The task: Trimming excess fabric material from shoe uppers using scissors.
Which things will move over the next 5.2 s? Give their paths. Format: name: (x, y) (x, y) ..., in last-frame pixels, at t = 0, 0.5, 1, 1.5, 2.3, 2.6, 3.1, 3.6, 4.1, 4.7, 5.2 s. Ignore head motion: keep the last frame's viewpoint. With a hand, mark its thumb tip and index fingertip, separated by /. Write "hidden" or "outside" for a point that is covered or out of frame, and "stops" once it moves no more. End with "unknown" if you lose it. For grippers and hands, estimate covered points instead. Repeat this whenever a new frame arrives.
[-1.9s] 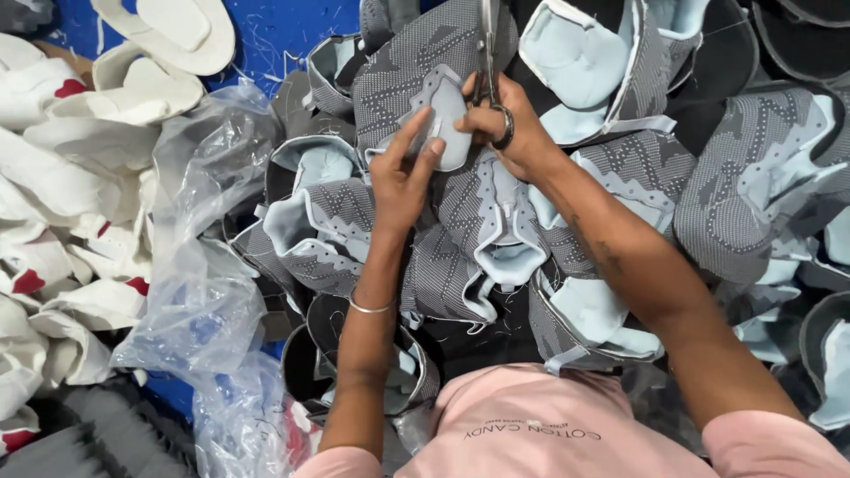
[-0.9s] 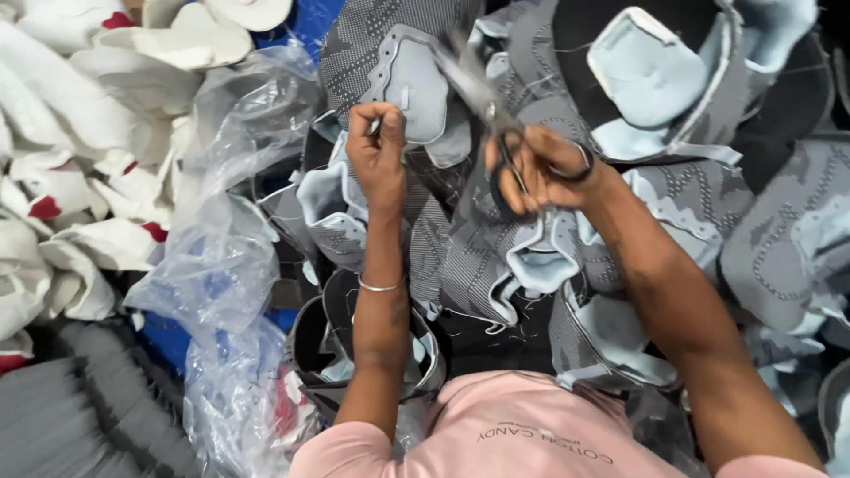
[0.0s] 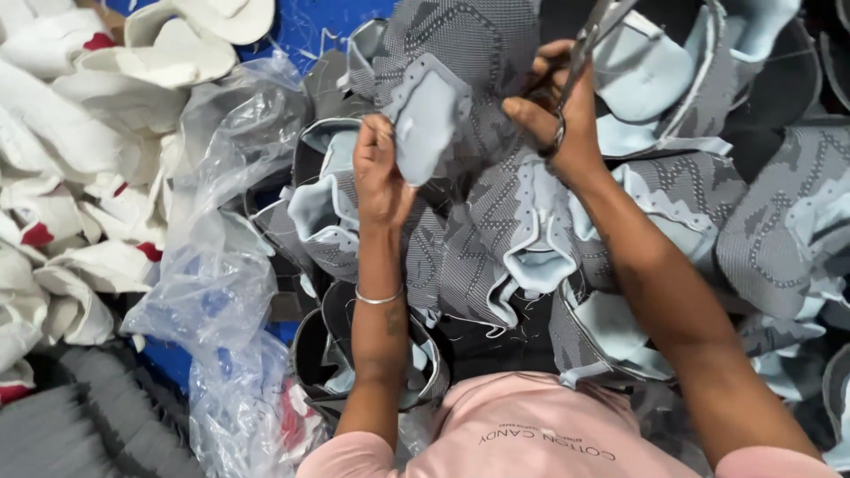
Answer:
metal scissors with black handles: (582, 50) (560, 44) (556, 50) (545, 65) (565, 67) (590, 69) (539, 74) (483, 107) (574, 56) (578, 48) (549, 61)
grey knit shoe upper with pale blue lining: (445, 80) (484, 79) (360, 76) (450, 103) (414, 66) (524, 93) (424, 129) (340, 117) (453, 85) (488, 96) (429, 109)
left hand: (376, 134)/(381, 132) (421, 131)/(427, 105) (395, 126)/(391, 123) (379, 133)/(410, 124) (370, 132)/(361, 110) (437, 136)/(448, 103) (420, 161)/(427, 138) (383, 153)/(407, 137) (419, 127)/(412, 113) (401, 117)/(410, 110) (365, 119)/(364, 98)
right hand: (506, 105)/(538, 63) (511, 109)/(504, 73) (511, 98)/(525, 82) (497, 112)/(515, 82) (517, 96)/(532, 81) (525, 108)/(546, 63) (498, 130)/(511, 79) (482, 143)/(499, 133) (530, 93)/(531, 71) (547, 118)/(515, 65) (525, 128)/(514, 87)

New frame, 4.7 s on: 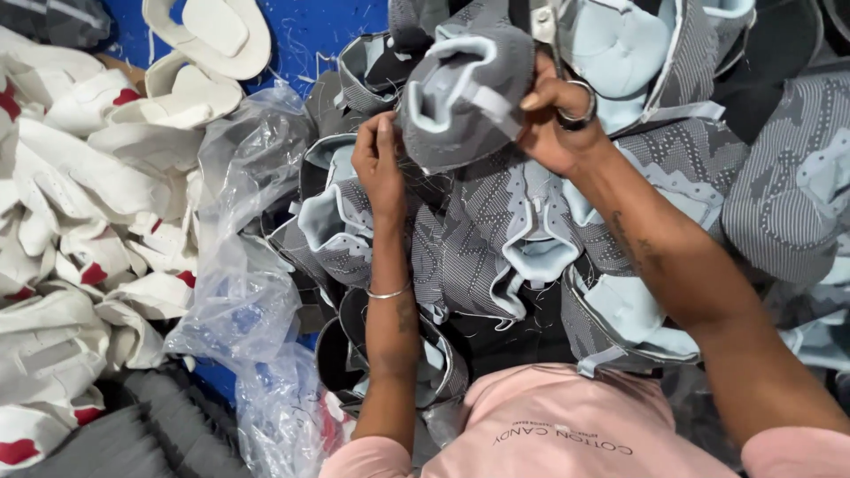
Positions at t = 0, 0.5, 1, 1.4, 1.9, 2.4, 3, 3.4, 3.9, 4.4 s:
metal scissors with black handles: (545, 29) (521, 46) (465, 90) (455, 56) (453, 62) (481, 44) (491, 4) outside (516, 47) (551, 111)
grey knit shoe upper with pale blue lining: (465, 90) (408, 111) (352, 133) (327, 129) hidden hidden hidden hidden hidden hidden
grey knit shoe upper with pale blue lining: hidden hidden hidden (436, 46) (436, 46) (436, 46) (424, 21) (282, 132) (382, 164) (367, 150)
grey knit shoe upper with pale blue lining: hidden hidden hidden hidden hidden hidden hidden outside (412, 102) (193, 201)
left hand: (384, 122)/(393, 114) (348, 130)/(344, 108) (316, 163)/(305, 136) (296, 116)/(285, 108) (574, 222)/(610, 182) (310, 113)/(296, 102) (448, 64)/(424, 77) (293, 224)/(282, 224) (402, 218)/(380, 198) (374, 204)/(376, 186)
right hand: (523, 105)/(484, 55) (506, 117)/(490, 77) (480, 114)/(486, 66) (464, 107)/(484, 92) (464, 105)/(482, 85) (465, 88)/(479, 81) (466, 56)/(489, 55) (494, 38)/(503, 40) (496, 78)/(496, 78) (518, 173)/(514, 148)

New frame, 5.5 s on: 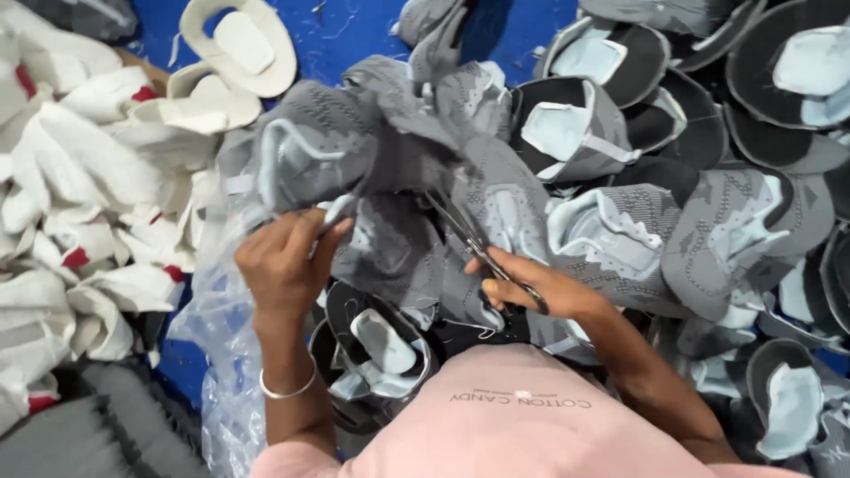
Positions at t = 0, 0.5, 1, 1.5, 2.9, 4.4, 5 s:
metal scissors with black handles: (475, 246) (478, 215) (444, 224) (447, 227) (475, 231) (514, 175) (600, 225)
grey knit shoe upper with pale blue lining: (325, 149) (353, 190) (351, 198) (344, 212) (332, 228) (269, 206) (518, 235)
left hand: (350, 219)/(320, 218) (369, 250)/(348, 246) (377, 258)/(359, 256) (364, 269)/(348, 266) (340, 285)/(326, 280) (303, 284)/(316, 271) (471, 228)/(451, 197)
right hand: (481, 281)/(470, 270) (469, 246)/(470, 242) (438, 258)/(447, 249) (441, 253)/(445, 255) (475, 262)/(476, 252) (505, 225)/(495, 201) (554, 247)/(555, 227)

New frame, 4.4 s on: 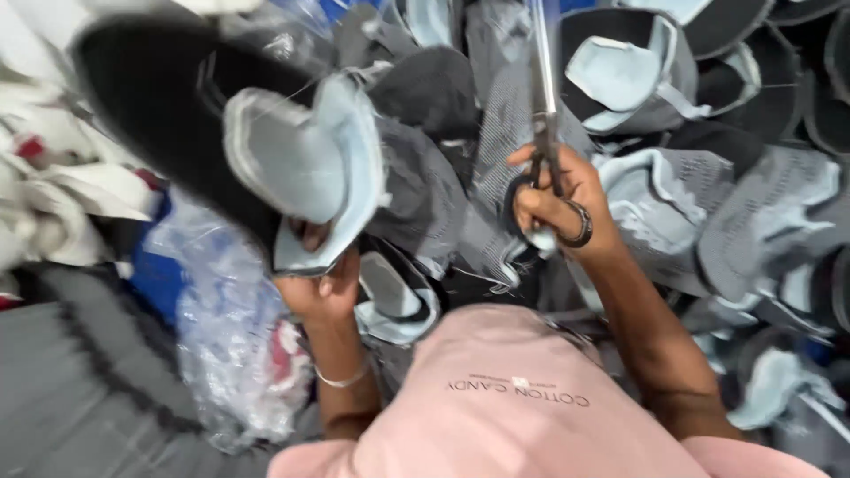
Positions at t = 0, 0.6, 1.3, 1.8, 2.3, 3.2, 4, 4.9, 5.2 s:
metal scissors with black handles: (546, 133) (627, 196) (540, 248) (550, 243) (539, 238) (528, 231) (577, 255) (641, 245) (583, 189)
grey knit shoe upper with pale blue lining: (246, 139) (532, 196) (498, 176) (488, 177) (490, 174) (494, 168) (483, 129) (474, 150) (511, 165)
left hand: (288, 235)/(303, 223) (483, 186)/(465, 148) (496, 167)/(483, 173) (490, 186)/(477, 188) (498, 190)/(480, 188) (471, 162)/(468, 127) (467, 167)/(473, 160) (439, 165)/(450, 150) (478, 183)/(481, 169)
right hand: (527, 193)/(517, 160) (571, 215)/(574, 191) (561, 268)/(527, 274) (559, 268)/(536, 270) (560, 248)/(527, 264) (524, 264)/(520, 262) (541, 270)/(564, 252) (580, 265)/(606, 262) (517, 232)/(540, 220)

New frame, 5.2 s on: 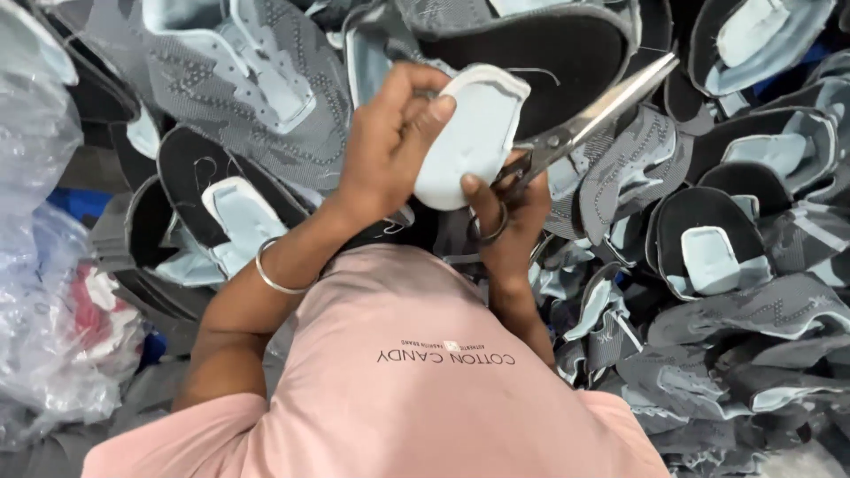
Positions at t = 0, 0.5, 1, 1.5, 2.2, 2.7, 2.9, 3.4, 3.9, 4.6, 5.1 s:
metal scissors with black handles: (558, 139) (528, 195) (513, 181) (566, 183) (506, 175) (653, 130) (632, 126) (588, 118) (589, 119) (596, 135) (658, 139)
grey knit shoe upper with pale blue lining: (485, 93) (464, 51) (494, 81) (502, 75) (492, 79) (520, 128) (495, 146) (471, 157) (474, 165) (480, 154) (550, 137)
left hand: (449, 114)/(447, 91) (375, 100)/(378, 60) (413, 117)/(424, 82) (406, 106)/(418, 79) (425, 100)/(437, 70) (466, 141)/(465, 100) (430, 56)/(428, 55) (424, 44)/outside (393, 55)/outside outside (432, 129)/(439, 80)
right hand: (474, 179)/(497, 167) (492, 196)/(534, 183) (495, 190)/(536, 164) (498, 195)/(528, 195) (498, 195)/(523, 172) (510, 179)/(541, 137) (497, 199)/(524, 147) (481, 207)/(496, 157) (494, 217)/(509, 150) (514, 202)/(514, 159) (573, 173)/(604, 116)

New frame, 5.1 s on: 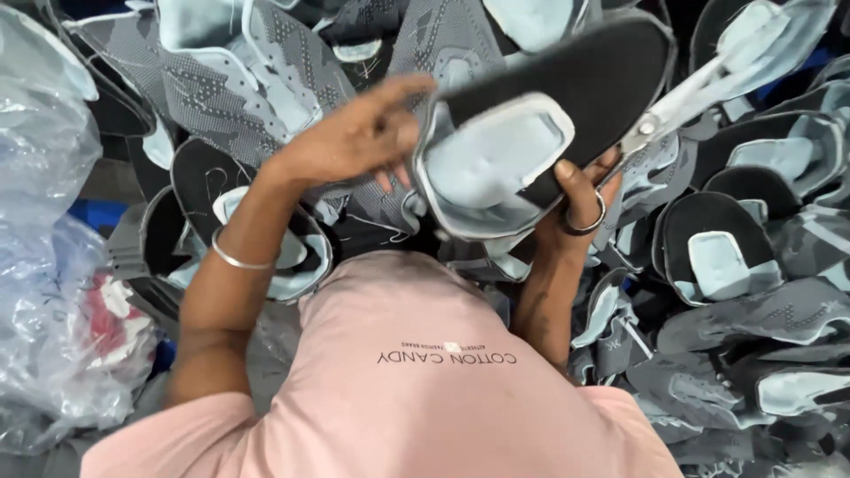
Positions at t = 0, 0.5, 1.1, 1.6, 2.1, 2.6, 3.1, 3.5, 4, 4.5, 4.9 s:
metal scissors with black handles: (645, 130) (648, 74) (509, 180) (494, 191) (541, 166) (526, 164) (476, 190) (599, 170) (582, 136) (575, 146) hidden
grey knit shoe upper with pale blue lining: (538, 133) (562, 169) (361, 182) (307, 132) (362, 220) (394, 226) (370, 204) (420, 111) (497, 161) (500, 107) (477, 98)
left hand: (418, 131)/(424, 82) (437, 150)/(449, 117) (433, 164)/(438, 133) (409, 132)/(411, 97) (406, 113)/(408, 66) (404, 118)/(407, 91) (378, 116)/(370, 76) (367, 94)/(350, 91) (443, 130)/(440, 100) (476, 211)/(493, 185) (436, 144)/(440, 133)
right hand: (561, 168)/(592, 109) (532, 159)/(545, 121) (489, 215)/(516, 186) (479, 207)/(498, 203) (504, 222)/(493, 182) (487, 189)/(505, 158) (471, 215)/(490, 197) (574, 214)/(549, 160) (550, 212)/(517, 164) (505, 201)/(513, 172) (489, 186)/(483, 173)

